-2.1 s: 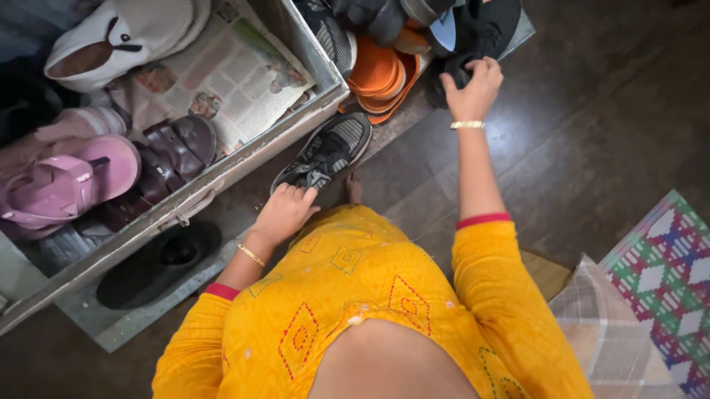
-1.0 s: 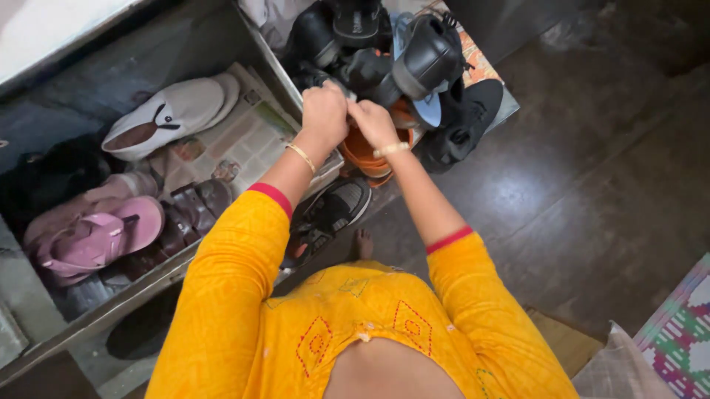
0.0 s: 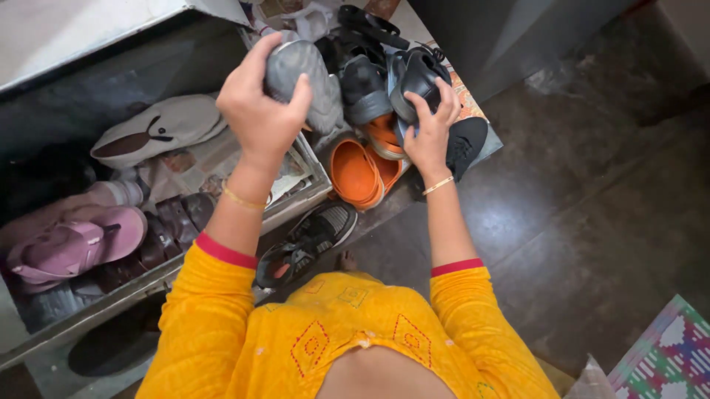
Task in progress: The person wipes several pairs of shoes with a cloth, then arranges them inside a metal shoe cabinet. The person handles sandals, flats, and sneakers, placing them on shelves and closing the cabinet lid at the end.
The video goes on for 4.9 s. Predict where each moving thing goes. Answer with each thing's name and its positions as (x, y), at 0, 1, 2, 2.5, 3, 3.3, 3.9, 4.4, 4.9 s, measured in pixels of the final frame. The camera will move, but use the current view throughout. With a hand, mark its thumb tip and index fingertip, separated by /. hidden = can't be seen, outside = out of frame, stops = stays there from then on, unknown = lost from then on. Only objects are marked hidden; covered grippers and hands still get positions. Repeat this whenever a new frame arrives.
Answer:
black and grey striped sneaker: (307, 244) (328, 248) (162, 194) (238, 142) (245, 140) (244, 145) (262, 185) stops
black and grey striped sneaker: (304, 86) (453, 253) (221, 226) (254, 171) (272, 168) (281, 168) (280, 216) stops
black leather shoe: (419, 80) hidden (433, 98) stops
plain black lace-up sneaker: hidden hidden hidden hidden hidden hidden hidden (460, 125) (447, 101)
black sneaker with orange tab: (464, 144) (464, 144) (464, 144) (464, 144) (464, 144) (464, 144) (464, 144) (472, 159) (462, 157)
left hand: (303, 71)/(276, 30) (357, 272)/(335, 225) (158, 216)/(157, 202) (212, 165)/(211, 160) (216, 165)/(221, 158) (220, 160)/(220, 145) (338, 180)/(329, 152) (423, 180)/(426, 147) (438, 157)/(441, 147)
right hand: (415, 127)/(408, 98) (533, 247)/(527, 233) (274, 242)/(279, 223) (211, 204)/(199, 202) (228, 210)/(218, 186) (234, 203)/(225, 186) (326, 194)/(321, 170) (426, 190)/(434, 178) (434, 200)/(446, 187)

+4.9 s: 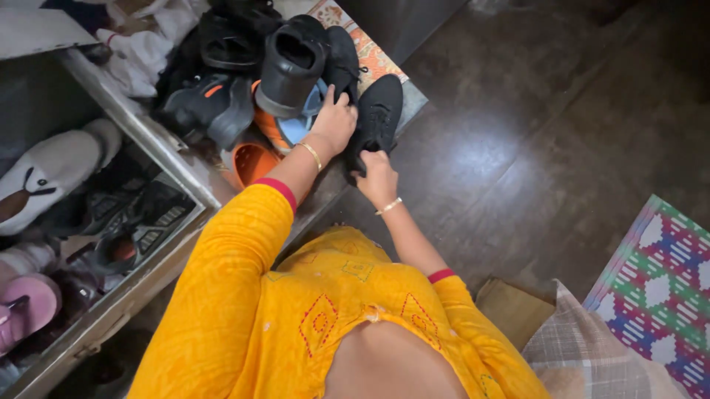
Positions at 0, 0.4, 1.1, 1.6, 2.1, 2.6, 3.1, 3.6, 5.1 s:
black leather shoe: (293, 64) (293, 64) (329, 89) (338, 120) (301, 158) (244, 169) (200, 209) (139, 251) outside
black leather shoe: (183, 69) (183, 69) (183, 69) (183, 69) hidden hidden hidden (189, 66) outside
plain black lace-up sneaker: (341, 64) (358, 116) (354, 145) stops
black sneaker with orange tab: (375, 122) (415, 113) (402, 125) (396, 121) (407, 123) (375, 150) stops
left hand: (350, 126)/(352, 116) (361, 174)/(360, 168) (352, 137)/(360, 107) (340, 179)/(343, 176) (330, 214)/(336, 213) (306, 209)/(305, 201) (183, 181)/(170, 173) (205, 86)/(200, 78) outside
right hand: (355, 173)/(365, 157) (400, 174)/(402, 167) (393, 174)/(394, 158) (393, 174)/(394, 151) (400, 154)/(409, 137) (301, 210)/(284, 178) (259, 193)/(264, 169) (252, 263)/(246, 231) (89, 367)/(55, 356)

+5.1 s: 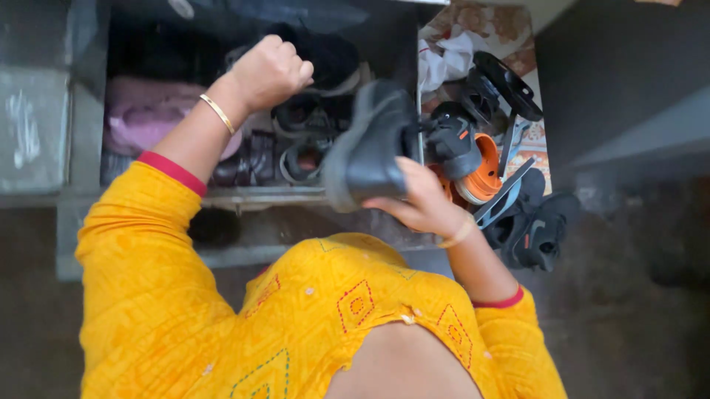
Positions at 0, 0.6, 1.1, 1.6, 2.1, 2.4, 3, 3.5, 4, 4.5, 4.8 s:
black leather shoe: (372, 144) (367, 110) (385, 104) (315, 109) stops
black leather shoe: (316, 61) (376, 65) (395, 61) (376, 65) (376, 65) (376, 65) hidden hidden hidden hidden hidden
black strappy sandal: (477, 100) (477, 100) (477, 100) (477, 100) (463, 114) (460, 119) (389, 113) (262, 148) (281, 185) (296, 201) (301, 200)
black strappy sandal: (508, 85) (508, 85) (508, 85) (508, 85) (500, 92) (513, 96) (543, 158) (329, 191) (349, 181) (358, 186) (360, 193)
left hand: (308, 84)/(294, 77) (343, 64)/(344, 59) (364, 68)/(364, 65) (435, 131)/(440, 118) (472, 109)/(451, 95) (465, 112)/(450, 110) (360, 137)/(366, 104) (248, 172)/(253, 133) (278, 199)/(286, 157) (293, 207)/(301, 170) (291, 204)/(304, 178)
right hand: (367, 207)/(367, 182) (311, 105)/(316, 104) (325, 109)/(335, 95) (440, 151)/(443, 137) (510, 117)/(509, 138) (524, 120)/(522, 125) (664, 130)/(622, 118) (357, 207)/(361, 159) (355, 170)/(356, 146) (384, 164)/(391, 137) (417, 184)/(388, 154)

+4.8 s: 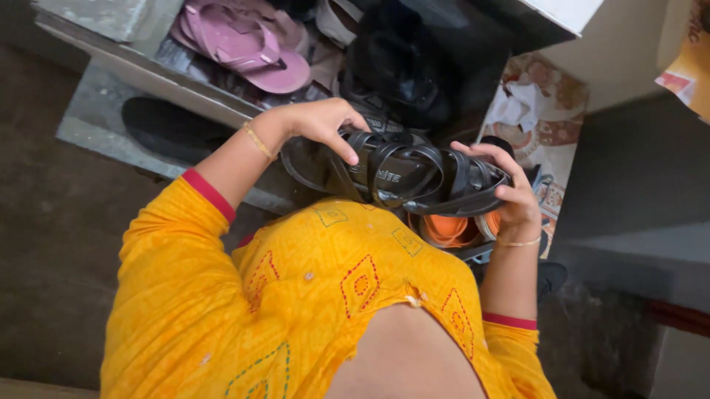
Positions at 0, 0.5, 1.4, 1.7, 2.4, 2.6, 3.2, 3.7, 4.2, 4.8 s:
black strappy sandal: (361, 164) (367, 146) (379, 113) stops
black strappy sandal: (438, 180) (440, 103) (427, 136) stops
plain black lace-up sneaker: (177, 131) (177, 131) (177, 131) (177, 131) (258, 198) (304, 175) (457, 134) (425, 127) (418, 110) (318, 76)
plain black lace-up sneaker: (569, 256) (569, 256) (569, 256) (569, 256) (569, 256) (569, 256) (569, 256) (519, 224) (546, 231) (392, 84)
right hand: (499, 191)/(472, 150) (472, 120)/(472, 85) (443, 107)/(443, 96) (314, 154)/(296, 149) (279, 222)/(271, 210) (352, 235)/(347, 223) (428, 197)/(437, 178) (466, 248)/(485, 235) (525, 254)/(548, 244) (398, 175)/(404, 153)

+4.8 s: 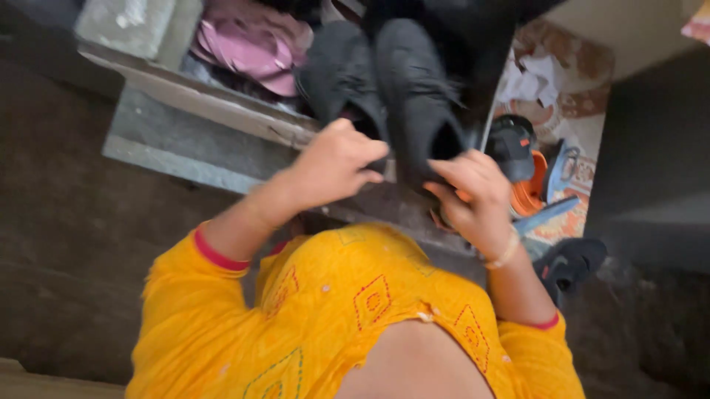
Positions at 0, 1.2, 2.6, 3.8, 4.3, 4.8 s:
plain black lace-up sneaker: (344, 94) outside (263, 46) stops
plain black lace-up sneaker: (419, 100) (353, 13) (309, 61) stops
black sneaker with orange tab: (569, 268) (569, 268) (570, 246) (522, 106) (414, 47) (398, 47)
black sneaker with orange tab: (510, 144) (510, 144) (512, 131) (413, 83) (459, 65) (449, 68)
left hand: (376, 185)/(371, 163) (305, 98)/(331, 19) (486, 155)/(497, 109) (419, 109)/(450, 83) (383, 29)/(377, 6) (392, 121)/(399, 84)
right hand: (428, 187)/(433, 166) (330, 104)/(337, 26) (524, 262)/(551, 260) (512, 168)/(533, 144) (398, 93)/(421, 68) (424, 110)/(446, 90)

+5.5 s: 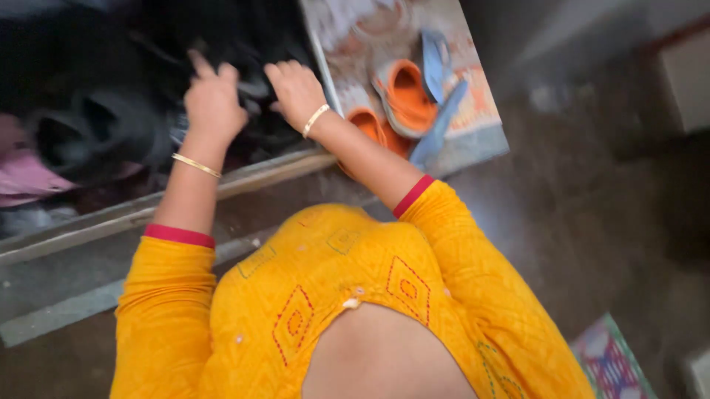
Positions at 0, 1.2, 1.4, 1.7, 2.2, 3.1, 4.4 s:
black sneaker with orange tab: (211, 50) (201, 133) stops
black sneaker with orange tab: (272, 44) (276, 119) (276, 119) (276, 119) (276, 119) (276, 119) hidden
grey and orange clog: (364, 127) (397, 188) (299, 207) (67, 178) (65, 98) (38, 190) (38, 190)
grey and orange clog: (405, 94) (445, 55) (405, 33) (265, 65) (154, 55) (78, 125) (78, 125)
white clog with orange lining: (394, 142) (394, 142) (394, 142) (394, 142) (394, 142) (394, 142) (343, 116)
blue flip-flop: (439, 124) (439, 124) (439, 124) (439, 124) (439, 124) (439, 124) (478, 54)
left hand: (246, 113)/(230, 79) (395, 250)/(387, 203) (308, 293)/(294, 241) (130, 267)/(83, 249) (91, 169)/(94, 155) (417, 147)/(430, 107) (312, 152)/(295, 139)
right hand: (277, 103)/(270, 75) (466, 112)/(494, 70) (433, 123)/(467, 81) (282, 150)/(293, 106) (147, 136)/(116, 127) (403, 128)/(411, 106) (444, 118)/(470, 107)

